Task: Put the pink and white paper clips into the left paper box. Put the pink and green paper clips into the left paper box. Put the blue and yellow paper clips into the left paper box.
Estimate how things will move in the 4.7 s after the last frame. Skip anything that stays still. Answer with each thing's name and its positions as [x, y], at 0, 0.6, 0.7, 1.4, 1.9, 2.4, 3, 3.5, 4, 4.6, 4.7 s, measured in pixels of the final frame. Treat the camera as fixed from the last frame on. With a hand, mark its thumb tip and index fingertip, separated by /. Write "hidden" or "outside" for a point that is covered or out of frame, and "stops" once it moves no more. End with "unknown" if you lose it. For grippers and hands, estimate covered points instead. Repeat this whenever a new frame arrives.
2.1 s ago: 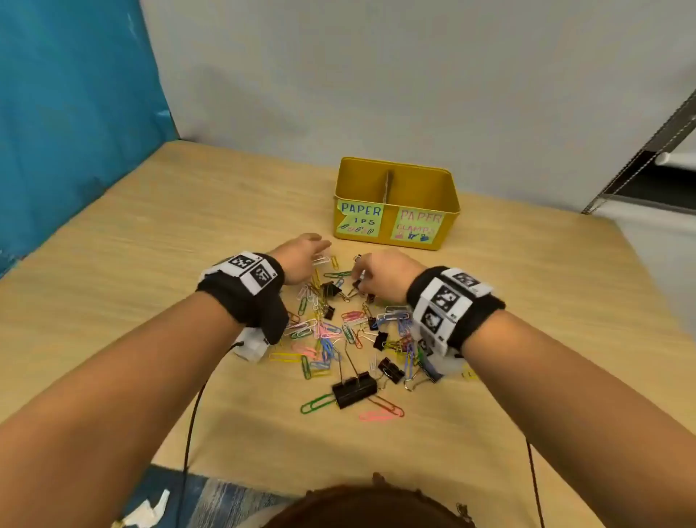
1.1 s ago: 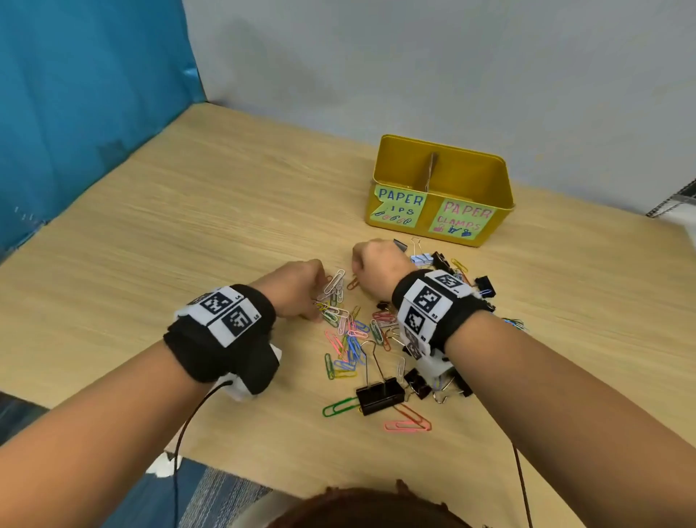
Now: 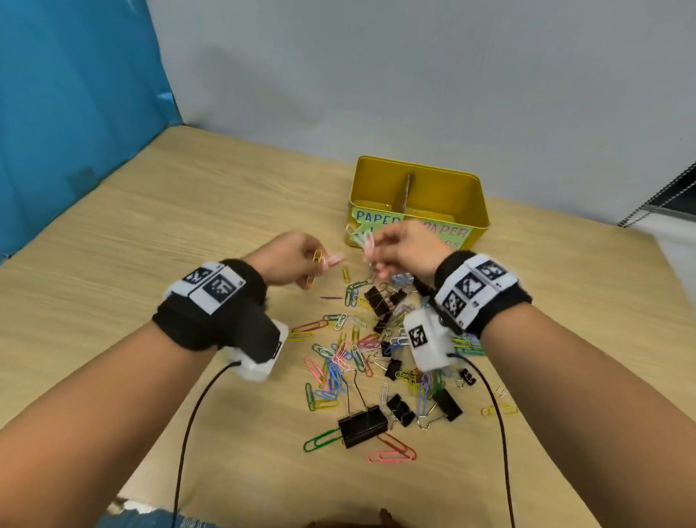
bunch of pink and green paper clips: hidden hidden hidden [333, 349] [335, 336] [364, 222] hidden hidden hidden hidden hidden
bunch of blue and yellow paper clips: hidden hidden hidden hidden hidden hidden hidden [333, 338] [343, 347] [334, 311] [337, 287]
left hand: [326, 268]/[328, 266] [373, 169]/[369, 173] [354, 215]/[355, 223] [326, 396]/[319, 330] [320, 330]/[326, 328] [337, 244]/[339, 241] [339, 273]/[356, 274] [311, 343]/[328, 320] [338, 372]/[335, 326] [329, 325]/[329, 317] [329, 303]/[329, 296]
right hand: [368, 256]/[364, 253] [392, 184]/[376, 180] [373, 209]/[356, 212] [360, 358]/[337, 314] [348, 331]/[340, 325] [381, 218]/[383, 210] [372, 273]/[366, 279] [370, 306]/[357, 308] [353, 367]/[342, 324] [370, 314]/[367, 310] [373, 289]/[374, 284]

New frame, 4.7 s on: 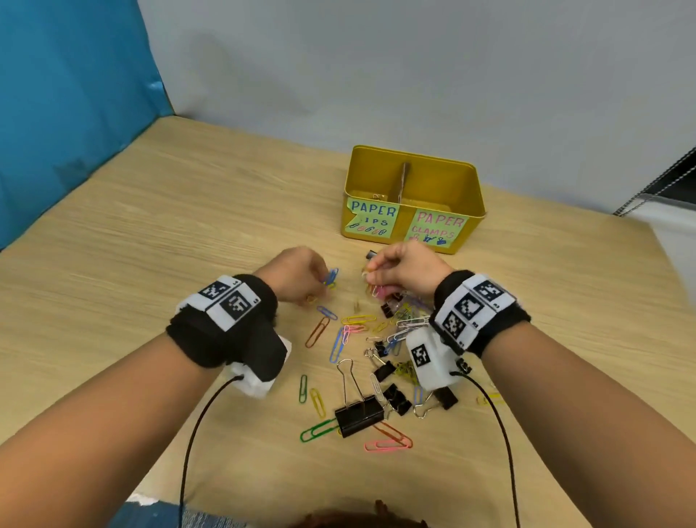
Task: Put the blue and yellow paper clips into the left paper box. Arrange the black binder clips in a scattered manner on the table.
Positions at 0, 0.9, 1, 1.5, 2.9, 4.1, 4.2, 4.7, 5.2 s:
medium black binder clip: hidden hidden hidden hidden hidden [339, 286] [334, 285] [352, 278] [346, 290]
small black binder clip: hidden hidden hidden hidden hidden [398, 276] [389, 276] [361, 295] [361, 295]
bunch of blue, red and yellow paper clips: hidden [337, 336] [337, 336] [331, 358] [352, 273] hidden hidden hidden hidden
left hand: [324, 295]/[325, 288] [343, 236]/[352, 231] [323, 299]/[337, 290] [306, 423]/[317, 351] [330, 285]/[329, 281] [346, 273]/[348, 265] [339, 268]/[343, 263] [348, 290]/[363, 261] [349, 281]/[356, 278]
right hand: [369, 281]/[369, 276] [371, 247]/[359, 246] [366, 289]/[349, 288] [351, 358]/[343, 321] [364, 281]/[365, 275] [408, 273]/[411, 273] [405, 278]/[398, 273] [383, 293]/[383, 295] [395, 286]/[348, 275]

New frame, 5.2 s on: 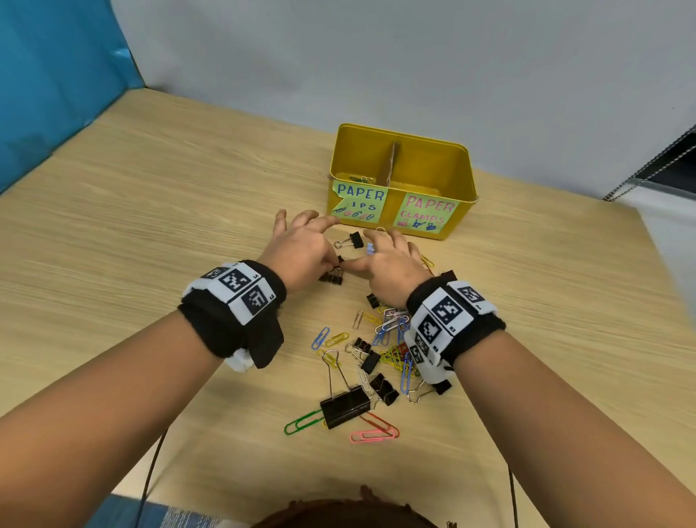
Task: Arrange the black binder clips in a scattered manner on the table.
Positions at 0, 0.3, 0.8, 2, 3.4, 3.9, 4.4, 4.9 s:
large black binder clip: [345, 406] [345, 406] [345, 406] [319, 345] [300, 301] stops
medium black binder clip: [331, 278] hidden hidden [297, 280] stops
light blue binder clip: [371, 249] [371, 249] [371, 249] [371, 249] [371, 249] [359, 239] [351, 238] [351, 238]
black binder clip: [408, 259] [408, 259] [408, 259] [408, 259] [408, 259] [408, 259] [375, 244] [375, 246]
left hand: [336, 268]/[343, 264] [331, 278]/[324, 276] [366, 286]/[360, 277] [291, 314]/[293, 321] [356, 342]/[345, 331] [377, 298]/[384, 259] [359, 283]/[392, 245] [380, 317]/[419, 292]
right hand: [383, 273]/[335, 261] [388, 280]/[347, 274] [388, 278]/[367, 273] [365, 337]/[366, 327] [390, 325]/[397, 290] [430, 293]/[423, 284] [433, 277]/[407, 258] [450, 325]/[411, 299]

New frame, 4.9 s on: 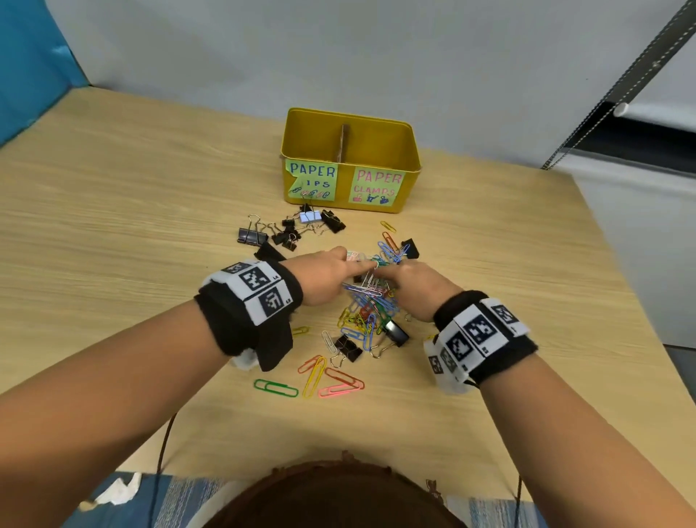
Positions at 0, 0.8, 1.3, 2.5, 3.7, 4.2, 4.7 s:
black binder clip: [410, 249] [425, 244] [436, 236] stops
black binder clip: [348, 347] [348, 347] [348, 347] [348, 347] [385, 378] [396, 378] [396, 378]
large green paper clip: [276, 388] [276, 388] [276, 388] [276, 388] hidden hidden [304, 370]
left hand: [341, 283]/[376, 259] [332, 269]/[361, 240] [382, 272]/[395, 241] [358, 308]/[378, 283] [399, 366]/[402, 361] [363, 373]/[335, 363] [293, 383]/[278, 373]
right hand: [406, 285]/[370, 266] [444, 257]/[430, 247] [453, 265]/[424, 247] [464, 284]/[459, 285] [454, 341]/[455, 335] [402, 317]/[396, 302] [321, 350]/[314, 354]

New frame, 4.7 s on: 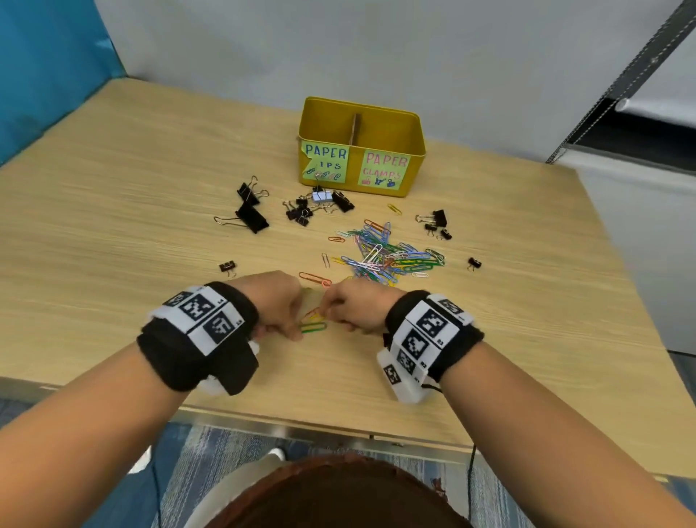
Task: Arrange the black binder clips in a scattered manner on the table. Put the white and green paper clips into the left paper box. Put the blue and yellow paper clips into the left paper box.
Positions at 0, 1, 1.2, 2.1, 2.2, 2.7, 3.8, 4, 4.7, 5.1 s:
bunch of white and green paper clips: [381, 256] [373, 252] [366, 249] [332, 121] [329, 141] hidden hidden hidden hidden hidden
bunch of green and blue paper clips: hidden hidden hidden [370, 238] [370, 238] [368, 240] [347, 123] [334, 110] hidden hidden
left hand: [301, 338]/[289, 329] [362, 268]/[368, 247] [356, 256]/[356, 245] [326, 105]/[320, 112] [324, 107]/[319, 102] [356, 266]/[359, 230] [332, 122]/[334, 121] [322, 105]/[321, 102] [351, 261]/[361, 246] [302, 314]/[328, 261]
right hand: [328, 310]/[321, 315] [383, 265]/[386, 248] [388, 259]/[386, 251] [336, 112]/[336, 116] [351, 112]/[350, 112] [379, 231]/[373, 228] [361, 134]/[359, 125] [344, 116]/[344, 108] [363, 268]/[380, 257] [385, 311]/[388, 266]

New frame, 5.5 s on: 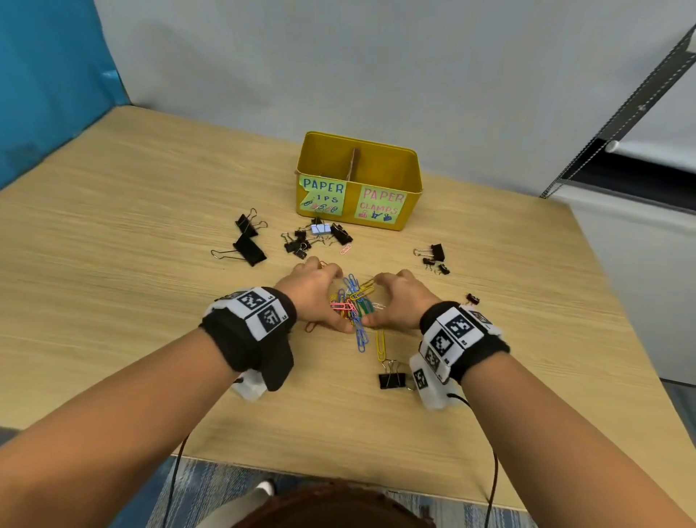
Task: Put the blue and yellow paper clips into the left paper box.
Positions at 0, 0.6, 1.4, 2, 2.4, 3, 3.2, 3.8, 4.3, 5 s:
bunch of multicolored paper clips: [355, 304] [353, 282] [329, 168] [327, 174] hidden hidden hidden hidden hidden hidden
small bunch of blue and yellow paper clips: hidden hidden [363, 305] [363, 305] [363, 305] [359, 309] [359, 307] [349, 301] [343, 243] [328, 170]
left hand: [348, 330]/[341, 277] [338, 300]/[345, 271] [329, 150]/[328, 141] [322, 275]/[332, 272] [336, 338]/[336, 304] [341, 320]/[345, 308] [339, 317]/[346, 308] [332, 308]/[337, 295] [318, 252]/[325, 245] [329, 145]/[329, 141]
right hand: [363, 321]/[375, 279] [366, 293]/[364, 285] [347, 150]/[332, 147] [364, 265]/[348, 268] [396, 345]/[392, 321] [366, 329]/[369, 292] [365, 319]/[366, 283] [361, 306]/[356, 297] [364, 252]/[360, 248] [354, 149]/[340, 145]

